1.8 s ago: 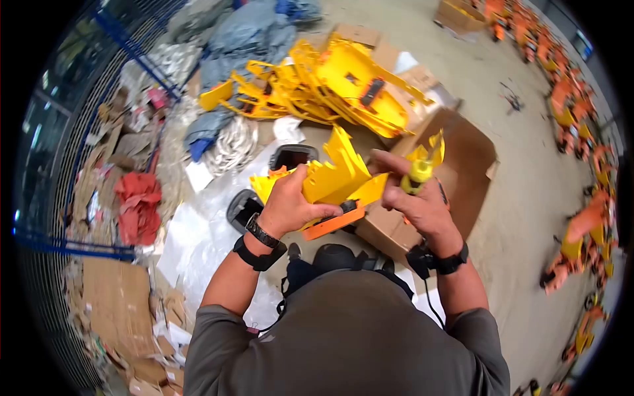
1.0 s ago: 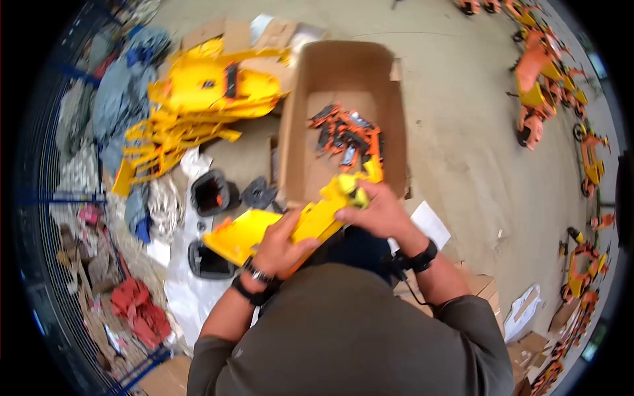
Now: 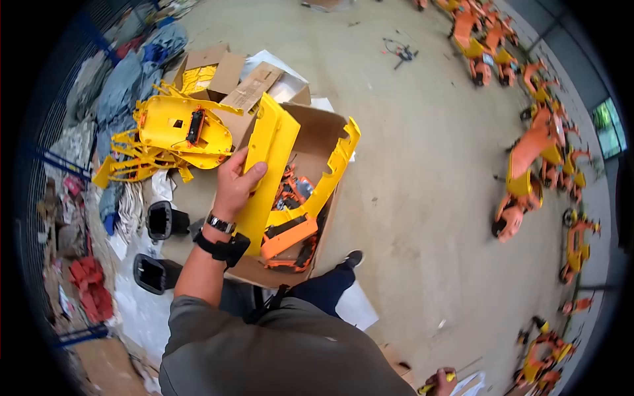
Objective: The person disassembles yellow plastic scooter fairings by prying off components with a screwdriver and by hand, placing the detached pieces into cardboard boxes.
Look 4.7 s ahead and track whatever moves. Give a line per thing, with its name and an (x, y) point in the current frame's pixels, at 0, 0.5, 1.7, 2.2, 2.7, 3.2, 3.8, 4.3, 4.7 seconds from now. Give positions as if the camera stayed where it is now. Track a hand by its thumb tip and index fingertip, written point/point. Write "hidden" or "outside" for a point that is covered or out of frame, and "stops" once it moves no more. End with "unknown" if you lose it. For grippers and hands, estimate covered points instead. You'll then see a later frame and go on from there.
large yellow scooter fairing with orange light: (272, 203) (402, 136) (387, 13) outside outside outside outside outside outside
yellow-handled screwdriver: (446, 378) (464, 142) outside outside outside outside outside outside outside
small yellow hooked trim piece: (260, 139) (389, 86) outside outside outside outside outside outside outside
left hand: (265, 166)/(263, 149) (402, 112)/(387, 96) (382, 4)/(374, 1) outside outside outside outside outside outside
right hand: (437, 371)/(439, 369) (452, 145)/(442, 127) outside outside outside outside outside outside outside

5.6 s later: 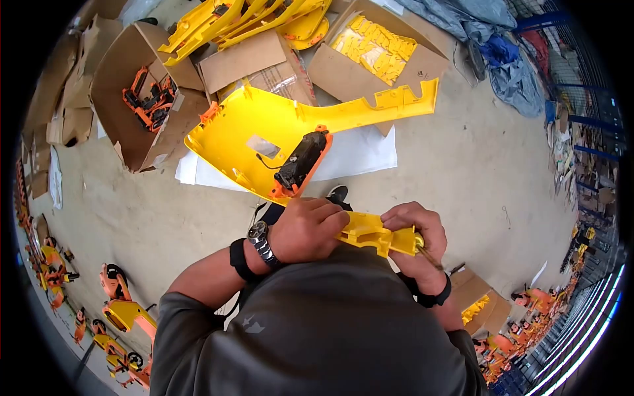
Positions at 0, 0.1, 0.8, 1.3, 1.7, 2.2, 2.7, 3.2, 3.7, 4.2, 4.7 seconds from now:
large yellow scooter fairing with orange light: (277, 144) (277, 144) (280, 146) (275, 113) (274, 104) (259, 109) (248, 124) (248, 123) (264, 105) (253, 115) (259, 89)
yellow-handled screwdriver: (419, 243) (415, 247) (322, 166) (288, 145) (297, 148) (289, 149) (278, 156) (284, 151) (306, 143) (291, 149) (306, 102)
small yellow hooked trim piece: (359, 236) (355, 240) (238, 125) (209, 112) (212, 134) (205, 129) (192, 149) (199, 142) (228, 122) (217, 130) (222, 68)
left hand: (335, 230)/(342, 219) (332, 232)/(340, 222) (259, 128)/(249, 105) (246, 121)/(230, 92) (254, 143)/(236, 104) (260, 153)/(239, 118) (249, 163)/(226, 131) (255, 149)/(237, 127) (222, 121)/(218, 92) (216, 109)/(209, 97) (231, 35)/(223, 18)
right hand: (379, 236)/(398, 224) (376, 244)/(395, 228) (304, 177)/(300, 148) (271, 156)/(288, 130) (280, 157)/(289, 110) (271, 159)/(280, 103) (260, 168)/(264, 128) (267, 162)/(275, 132) (285, 152)/(291, 116) (272, 158)/(277, 119) (277, 111)/(289, 58)

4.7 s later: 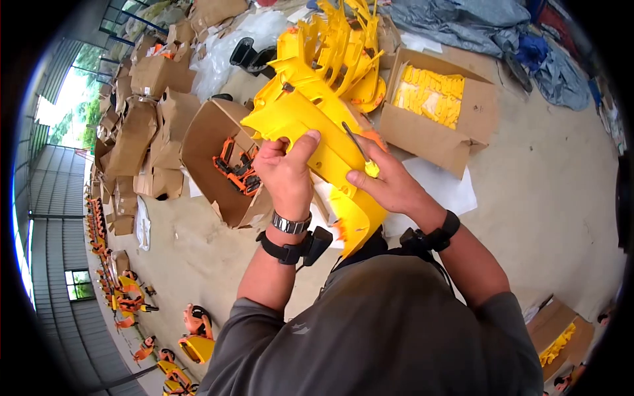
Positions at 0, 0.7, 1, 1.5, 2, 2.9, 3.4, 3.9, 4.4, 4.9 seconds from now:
large yellow scooter fairing with orange light: (337, 163) (318, 131) (345, 130) (372, 171) (354, 180) (366, 188) (369, 174) (357, 158) (302, 169) (305, 170)
yellow-handled screwdriver: (369, 166) (335, 99) (340, 66) (420, 19) (402, 4) (390, 44) (385, 59) (357, 34) (290, 71) (276, 80)
small yellow hooked trim piece: (312, 153) (244, 61) (240, 31) outside outside outside (334, 0) (324, 23) (265, 91) hidden
left hand: (313, 134)/(305, 122) (260, 43)/(255, 48) (259, 15)/(250, 16) outside outside outside outside (276, 22)/(285, 10) (254, 85)/(279, 63) (253, 94)/(279, 59)
right hand: (351, 176)/(352, 137) (334, 117)/(321, 63) (361, 74)/(328, 31) (400, 26)/outside (372, 37)/(347, 9) (356, 33)/(336, 14) (346, 41)/(333, 24) (338, 59)/(333, 38) (264, 100)/(254, 68) (263, 113)/(237, 65)

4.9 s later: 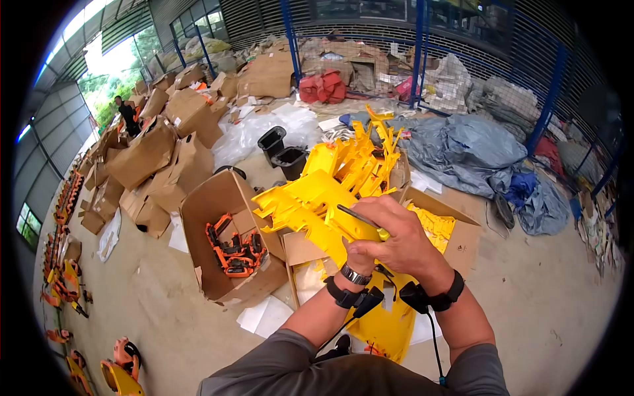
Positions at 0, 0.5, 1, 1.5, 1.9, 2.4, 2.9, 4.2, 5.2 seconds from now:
large yellow scooter fairing with orange light: (371, 292) (391, 257) (442, 271) (428, 283) (430, 279) (419, 279) (400, 276) (397, 268) (398, 286)
yellow-handled screwdriver: (378, 231) (384, 284) (444, 315) (438, 271) (447, 236) (428, 219) (404, 230) (407, 242) (405, 268)
small yellow hooked trim piece: hidden hidden hidden hidden (407, 253) (406, 235) (382, 230) (384, 234) (385, 264)
left hand: (340, 223)/(370, 207) (415, 252)/(431, 239) (464, 280)/(471, 266) (423, 261)/(433, 251) (430, 252)/(434, 244) (413, 257)/(412, 241) (386, 249)/(384, 234) (394, 252)/(384, 237) (396, 273)/(387, 268)
right hand: (358, 247)/(356, 207) (390, 289)/(396, 255) (448, 305)/(454, 281) (441, 282)/(443, 252) (436, 262)/(434, 225) (417, 235)/(424, 213) (397, 244)/(396, 227) (401, 246)/(396, 229) (398, 271)/(404, 262)

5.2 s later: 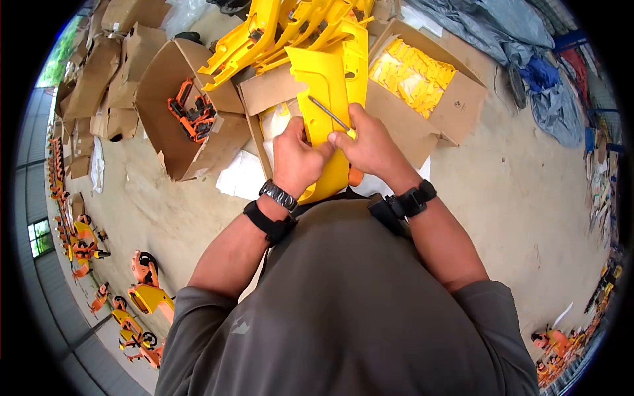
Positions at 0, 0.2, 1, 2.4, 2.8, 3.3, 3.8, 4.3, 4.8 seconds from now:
large yellow scooter fairing with orange light: (335, 158) (335, 165) (292, 154) (332, 156) (338, 144) (352, 180) (385, 182) (464, 159) (474, 153)
yellow-handled screwdriver: (348, 131) (349, 130) (333, 131) (371, 141) (382, 170) (384, 210) (420, 224) (489, 193) (499, 186)
small yellow hooked trim piece: (312, 124) (315, 121) (235, 116) (226, 147) (198, 114) (209, 120) (302, 116) (404, 114) (386, 83)
left hand: (330, 138)/(317, 129) (329, 141)/(315, 127) (279, 156)/(265, 121) (251, 178)/(240, 129) (206, 137)/(213, 106) (208, 134)/(216, 119) (300, 136)/(300, 120) (399, 128)/(396, 117) (383, 90)/(378, 84)
right hand: (334, 135)/(347, 120) (333, 137)/(345, 121) (308, 144)/(308, 113) (350, 142)/(348, 142) (369, 144)/(371, 146) (386, 180)/(388, 185) (423, 196)/(424, 202) (485, 180)/(483, 180) (493, 175)/(492, 176)

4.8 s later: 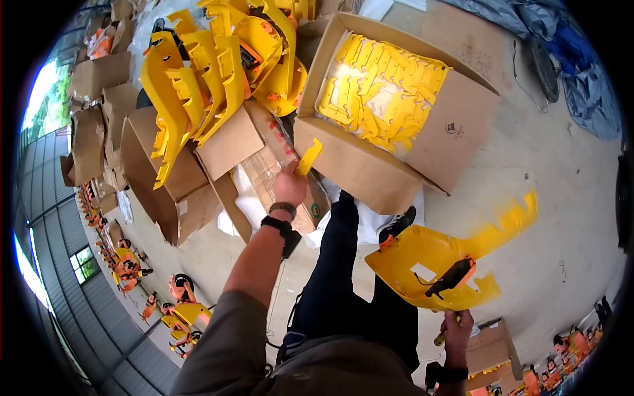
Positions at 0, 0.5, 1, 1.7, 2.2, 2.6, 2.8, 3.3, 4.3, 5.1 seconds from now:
large yellow scooter fairing with orange light: (436, 265) (418, 232) (402, 240) (447, 258) (384, 391) outside outside outside outside hidden
yellow-handled screwdriver: (446, 332) hidden hidden (453, 315) outside outside outside outside outside hidden
small yellow hooked trim piece: (309, 157) (327, 65) (369, 93) (330, 143) outside outside outside outside (138, 389) outside
left hand: (302, 174)/(297, 163) (321, 80)/(319, 75) (364, 108)/(355, 105) (317, 145)/(311, 139) outside unknown
right hand: (449, 310)/(448, 308) (440, 289)/(438, 292) (428, 297)/(423, 302) (456, 287)/(462, 274) outside/(416, 384) outside outside outside outside unknown

